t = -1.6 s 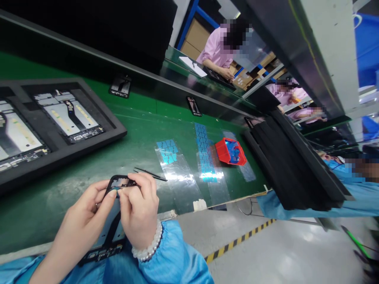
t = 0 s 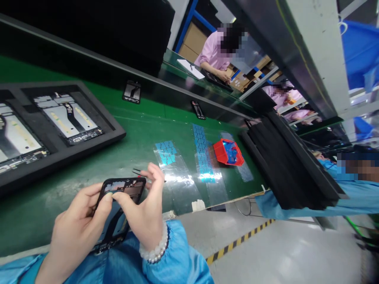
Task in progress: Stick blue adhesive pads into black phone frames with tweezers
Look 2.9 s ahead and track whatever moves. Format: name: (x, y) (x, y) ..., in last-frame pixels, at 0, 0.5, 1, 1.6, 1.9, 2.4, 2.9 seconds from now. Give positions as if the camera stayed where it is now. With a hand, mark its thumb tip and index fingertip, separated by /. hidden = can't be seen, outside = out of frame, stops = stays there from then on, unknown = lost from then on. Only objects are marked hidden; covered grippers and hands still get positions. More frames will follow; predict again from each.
black phone frame: (114, 215) (118, 215) (113, 221) (107, 227) (106, 229) (108, 223) (112, 219)
left hand: (110, 197)/(109, 186) (117, 198)/(117, 184) (115, 207)/(120, 182) (116, 198)/(117, 178) (115, 202)/(114, 178) (115, 203)/(114, 179) (117, 195)/(115, 177)
right hand: (117, 191)/(143, 169) (123, 194)/(134, 178) (124, 200)/(128, 188) (115, 193)/(110, 196) (113, 195)/(110, 200) (123, 190)/(118, 193) (134, 209)/(127, 212)

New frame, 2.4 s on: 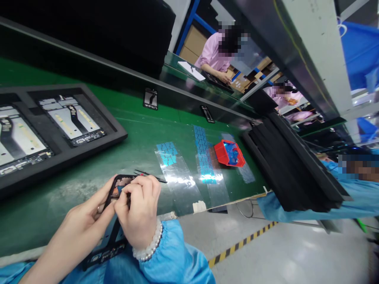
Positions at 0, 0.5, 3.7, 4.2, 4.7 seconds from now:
black phone frame: (111, 222) (115, 219) (139, 183) (146, 107) (150, 102)
left hand: (118, 202)/(116, 179) (120, 195)/(118, 177) (89, 180)/(102, 163) unknown
right hand: (125, 190)/(121, 193) (136, 209)/(129, 212) (141, 184)/(148, 189) (140, 99)/(141, 102) (85, 127)/(87, 118)

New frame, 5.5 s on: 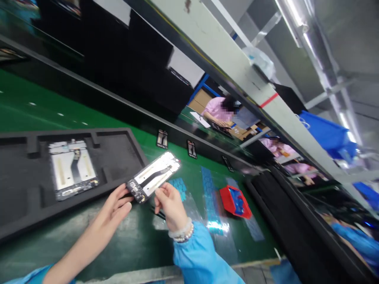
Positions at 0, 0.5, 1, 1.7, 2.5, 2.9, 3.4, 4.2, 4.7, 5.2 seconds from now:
black phone frame: (154, 177) (147, 193) (139, 212) (139, 212) (139, 212) (139, 212) (131, 225) (145, 248) stops
blue adhesive pad: hidden hidden hidden (187, 192) (184, 220) (162, 237) (155, 230) (147, 221) stops
black tweezers: (158, 213) (158, 213) (171, 199) (169, 199) stops
right hand: (153, 188)/(156, 191) (175, 224)/(170, 224) (193, 211)/(192, 205) (191, 192)/(188, 189) (198, 233)/(185, 231) (173, 241)/(163, 245) (137, 242)/(151, 211) (153, 221)/(149, 227) stops

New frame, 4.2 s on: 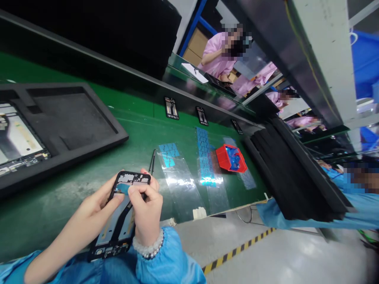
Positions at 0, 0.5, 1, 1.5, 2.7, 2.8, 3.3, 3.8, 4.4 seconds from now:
black phone frame: (118, 215) (117, 216) (118, 218) (118, 219) (123, 220) (123, 219) (127, 217) (129, 220) (127, 222)
blue adhesive pad: (123, 189) (123, 190) (124, 190) (123, 191) (124, 195) (123, 195) (126, 195) (131, 194) (130, 194)
left hand: (126, 192)/(125, 172) (126, 193)/(125, 172) (127, 194)/(125, 174) (126, 195)/(126, 175) (122, 195)/(124, 185) (122, 196)/(124, 186) (120, 200)/(123, 181) (122, 206)/(131, 176) (123, 200)/(130, 175)
right hand: (131, 188)/(127, 194) (131, 189)/(126, 195) (132, 190)/(127, 196) (131, 190)/(126, 196) (130, 194)/(126, 198) (131, 196)/(127, 199) (133, 194)/(141, 184) (129, 197)/(148, 182) (135, 201)/(146, 183)

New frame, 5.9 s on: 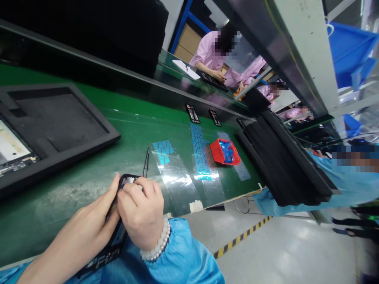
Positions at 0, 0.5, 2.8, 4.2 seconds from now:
black phone frame: (114, 225) (118, 216) outside hidden
black phone frame: (9, 148) (9, 148) (9, 148) (104, 193)
left hand: (116, 203)/(119, 176) (119, 197)/(114, 173) outside (116, 169)/(118, 163)
right hand: (120, 194)/(115, 199) (147, 193)/(141, 195) unknown

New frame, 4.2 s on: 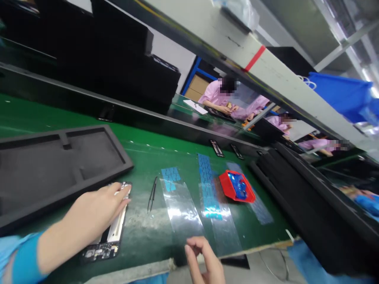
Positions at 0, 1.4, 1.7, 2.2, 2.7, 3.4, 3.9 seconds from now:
black phone frame: (110, 222) (113, 212) (113, 212) (113, 212) (113, 212) (113, 212) (111, 219)
blue adhesive pad: hidden hidden (176, 182) (182, 188) (147, 221) (120, 220) (135, 206)
left hand: (125, 196)/(127, 190) (172, 188)/(170, 178) (171, 187)/(170, 180) (175, 191)/(173, 182) (148, 216)/(148, 216) (111, 214)/(113, 206) (106, 210)/(93, 190)

